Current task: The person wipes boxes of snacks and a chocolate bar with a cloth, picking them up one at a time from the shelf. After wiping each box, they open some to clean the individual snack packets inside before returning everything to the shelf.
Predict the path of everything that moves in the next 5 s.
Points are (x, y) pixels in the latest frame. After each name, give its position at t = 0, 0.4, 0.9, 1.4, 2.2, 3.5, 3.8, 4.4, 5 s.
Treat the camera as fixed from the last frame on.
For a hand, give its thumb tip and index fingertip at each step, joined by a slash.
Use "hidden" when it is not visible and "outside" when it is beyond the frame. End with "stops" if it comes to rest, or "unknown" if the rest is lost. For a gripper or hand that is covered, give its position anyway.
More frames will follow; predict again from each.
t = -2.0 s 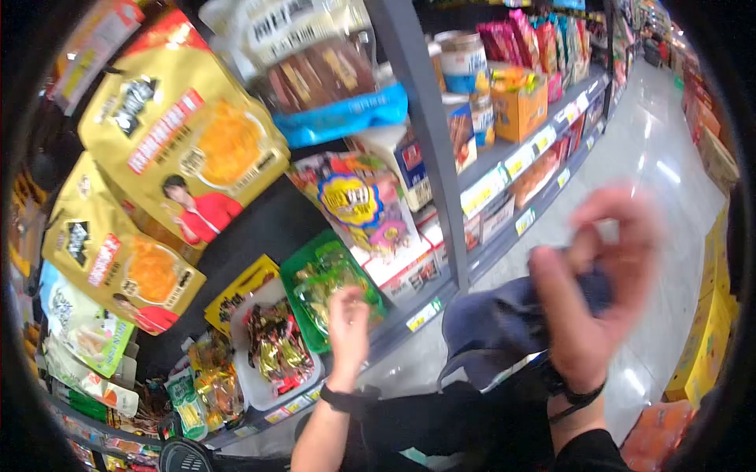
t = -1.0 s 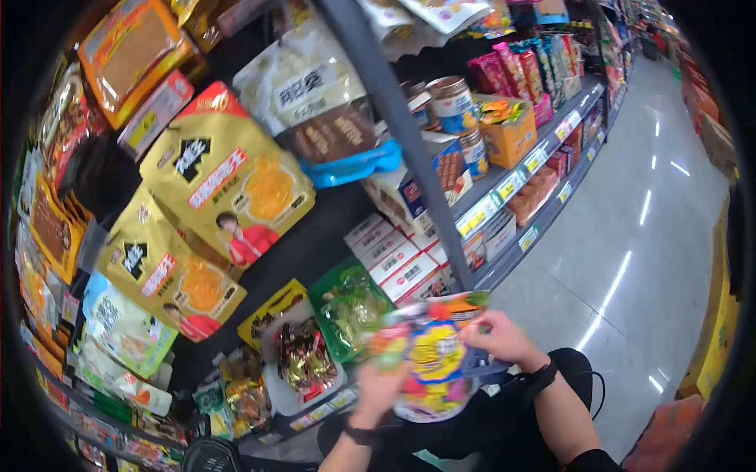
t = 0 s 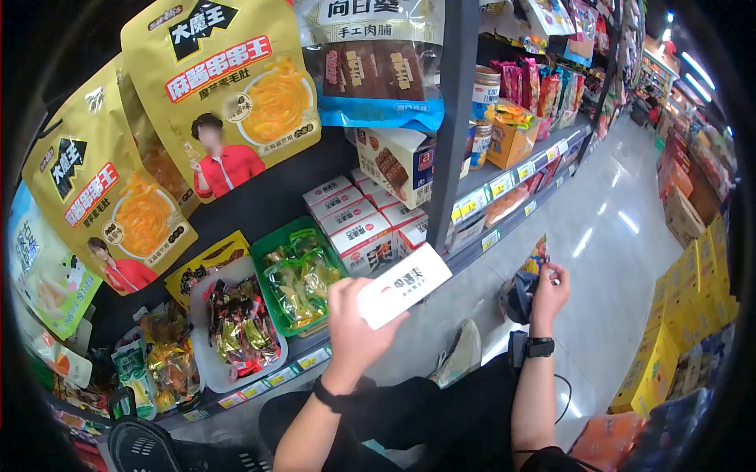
blue-gray cloth: (520, 297) (395, 345) (418, 321) (436, 302) (415, 326) (457, 310) (464, 306) (454, 311) (462, 295)
white and red snack box: (404, 286) (368, 331) (376, 353) (402, 342) (387, 351) (437, 356) (430, 341) (435, 355) (435, 355)
white and red snack box: (366, 242) (366, 242) (366, 242) (366, 242) (366, 242) (366, 242) (366, 242) (366, 242) (405, 299)
left hand: (398, 313)/(368, 282) (361, 347)/(341, 333) (351, 345)/(343, 335) (348, 335)/(374, 324) (416, 372)/(394, 331) (407, 365)/(403, 332) (407, 361)/(395, 338) (376, 273)/(372, 244) (424, 327)/(407, 298)
right hand: (546, 268)/(547, 267) (400, 371)/(396, 329) (424, 317)/(414, 319) (446, 311)/(418, 310) (408, 344)/(409, 311) (465, 316)/(464, 321) (472, 315)/(471, 320) (465, 318)/(463, 323) (439, 312)/(445, 285)

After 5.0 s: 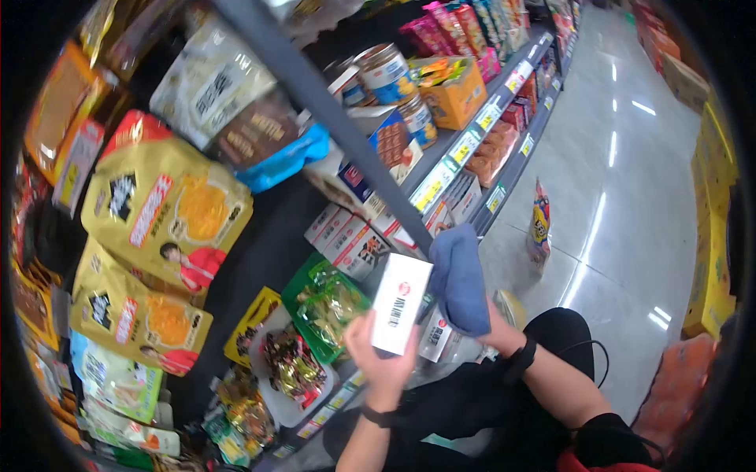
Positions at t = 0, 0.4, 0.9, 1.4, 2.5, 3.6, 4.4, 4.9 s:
blue-gray cloth: (459, 278) (398, 338) (429, 299) hidden (504, 256) (486, 257) (429, 342) (381, 331)
white and red snack box: (400, 303) (385, 319) (383, 343) (439, 333) (432, 321) stops
white and red snack box: (359, 249) (359, 249) (359, 249) (359, 249) (359, 249) (314, 335) (363, 384) (421, 382)
left hand: (413, 330)/(376, 313) (377, 353)/(342, 323) (333, 356)/(328, 339) (406, 353)/(427, 329) (364, 331)/(336, 315) (254, 355)/(272, 325) (305, 397)/(291, 386) (320, 380)/(336, 356)
right hand: (440, 304)/(439, 275) (406, 369)/(387, 348) (422, 308)/(410, 302) (457, 317)/(437, 308) (514, 237)/(493, 236) (494, 244)/(476, 238) (411, 357)/(413, 321) (423, 348)/(413, 331)

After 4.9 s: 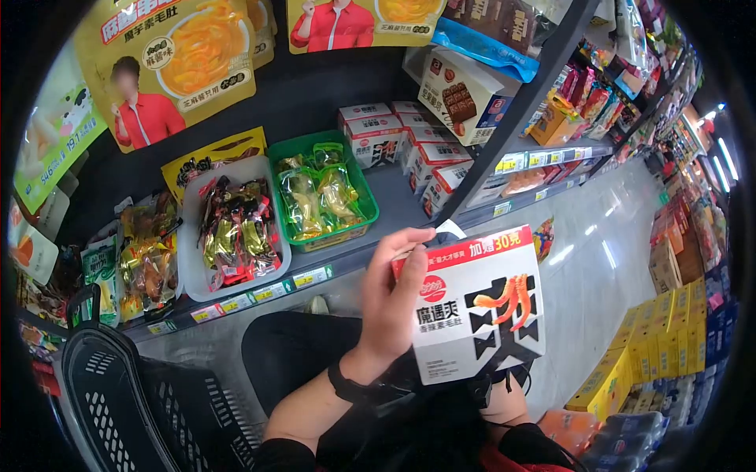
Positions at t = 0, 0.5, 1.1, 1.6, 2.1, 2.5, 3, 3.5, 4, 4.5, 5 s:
blue-gray cloth: (443, 240) (553, 255) (534, 261) (523, 261) (523, 261) (524, 258) (523, 257) (529, 260) (457, 424) (457, 412) (374, 383)
white and red snack box: (476, 307) (477, 327) (456, 226) (461, 240) stops
white and red snack box: (376, 139) (376, 139) (376, 139) (376, 139) (376, 139) (376, 139) (383, 134) (329, 152) (352, 369) (353, 410) (348, 428)
left hand: (416, 252)/(423, 235) (419, 266)/(438, 254) (475, 258)/(447, 226) (461, 257)/(438, 210) (378, 184)/(361, 162) (372, 144)/(370, 112) (381, 140)/(359, 125) (292, 181)/(284, 175) (338, 433)/(276, 392) (373, 452)/(318, 411) (283, 422)/(270, 385)
right hand: (493, 274)/(472, 256) (570, 250)/(547, 224) (547, 251)/(535, 243) (529, 253)/(515, 243) (527, 254)/(514, 245) (527, 250)/(513, 246) (529, 246)/(515, 242) (540, 248)/(524, 244) (450, 422)/(429, 392) (429, 419)/(429, 373) (361, 405)/(325, 410)

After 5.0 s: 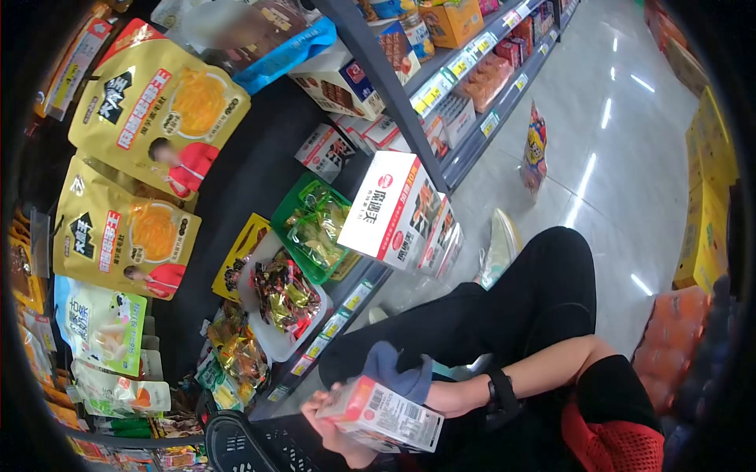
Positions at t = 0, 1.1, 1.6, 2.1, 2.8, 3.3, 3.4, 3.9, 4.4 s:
blue-gray cloth: (398, 372) (415, 389) (460, 284) (492, 189) (419, 284) (411, 302) (449, 242) (455, 212) (441, 241)
white and red snack box: (437, 238) (437, 238) (437, 238) (437, 238) (437, 238) (437, 238) (437, 238) (437, 238) (428, 304)
white and red snack box: (392, 210) (392, 210) (392, 210) (392, 210) (374, 241) (360, 251) (353, 244) (398, 276) (464, 369)
white and red snack box: (384, 417) (462, 419) (384, 355) (322, 252) (327, 238) (308, 240) (333, 283) (357, 245) (384, 267)
left hand: (322, 424)/(318, 401) (412, 456)/(414, 415) (363, 397)/(322, 368) (317, 270)/(289, 264) (329, 264)/(303, 244) (310, 269)/(296, 252) (313, 269)/(301, 252) (370, 275)/(351, 247) (387, 293)/(361, 255)
right hand: (384, 395)/(367, 406) (424, 412)/(419, 413) (461, 301)/(452, 303) (483, 205)/(478, 197) (433, 318)/(423, 302) (416, 300)/(399, 283) (433, 240)/(428, 222) (431, 241)/(438, 216) (427, 262)/(424, 244)

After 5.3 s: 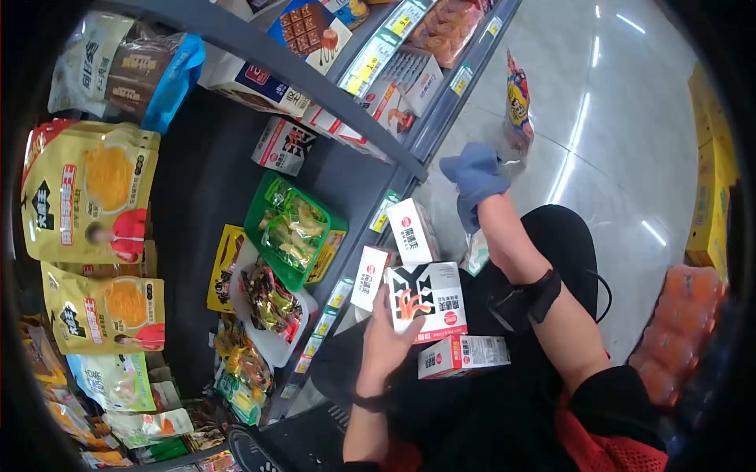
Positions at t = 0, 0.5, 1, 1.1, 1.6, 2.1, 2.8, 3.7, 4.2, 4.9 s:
blue-gray cloth: (475, 177) (480, 174) (483, 171) (487, 171) (529, 150) (520, 154) (547, 143) (512, 146) (499, 151) (405, 260)
white and red snack box: (428, 301) (372, 255) (399, 231) (402, 221) (450, 185) (435, 183) stops
white and red snack box: (463, 355) (463, 355) (463, 355) (463, 355) (463, 355) (459, 352) (465, 123) (470, 137) stops
white and red snack box: (283, 146) (283, 146) (283, 146) (283, 146) (283, 146) (283, 146) (283, 146) (283, 146) (258, 161) (339, 292)
left hand: (415, 318)/(384, 286) (355, 231)/(340, 223) (388, 223)/(358, 174) (400, 214)/(365, 161) (456, 189)/(432, 161) (457, 356)/(429, 312) (473, 100)/(444, 89) (283, 155)/(256, 135) (251, 165)/(243, 181) (358, 330)/(330, 312)
right hand: (463, 169)/(451, 170) (476, 156)/(456, 155) (481, 156)/(460, 157) (488, 153)/(469, 151) (525, 133)/(514, 124) (519, 138)/(511, 129) (546, 135)/(545, 126) (506, 126)/(508, 116) (497, 133)/(490, 126) (372, 267)/(370, 239)

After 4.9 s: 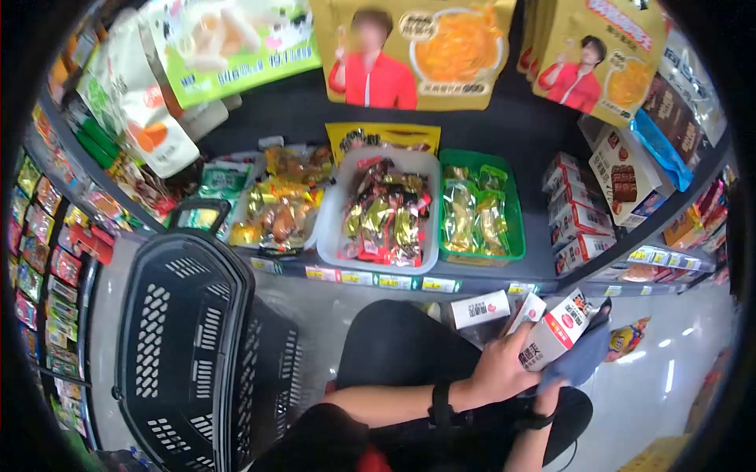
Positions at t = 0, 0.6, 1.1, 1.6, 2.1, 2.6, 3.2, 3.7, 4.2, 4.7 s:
blue-gray cloth: (581, 354) (576, 358) (571, 362) (543, 359) (542, 364) (551, 371) (566, 371) (578, 360) (595, 363) (608, 370)
white and red snack box: (558, 330) (547, 351) (509, 371) (496, 313) (526, 369) (530, 347) (539, 362) (538, 346) (571, 348) (546, 298)
left hand: (549, 364)/(536, 330) (528, 335)/(537, 317) (526, 348)/(541, 354) (504, 336)/(517, 340) (548, 345)/(558, 350) (555, 337)/(563, 341) (541, 342)/(537, 324) (547, 351)/(533, 311) (550, 359)/(550, 326) (524, 311)/(522, 284)
right hand: (561, 335)/(570, 319) (574, 350)/(575, 331) (536, 380)/(547, 355) (526, 379)/(539, 354) (520, 367)/(527, 348) (537, 368)/(546, 360) (558, 356)/(566, 332) (554, 381)/(554, 361) (594, 357)/(593, 346) (622, 372)/(619, 357)

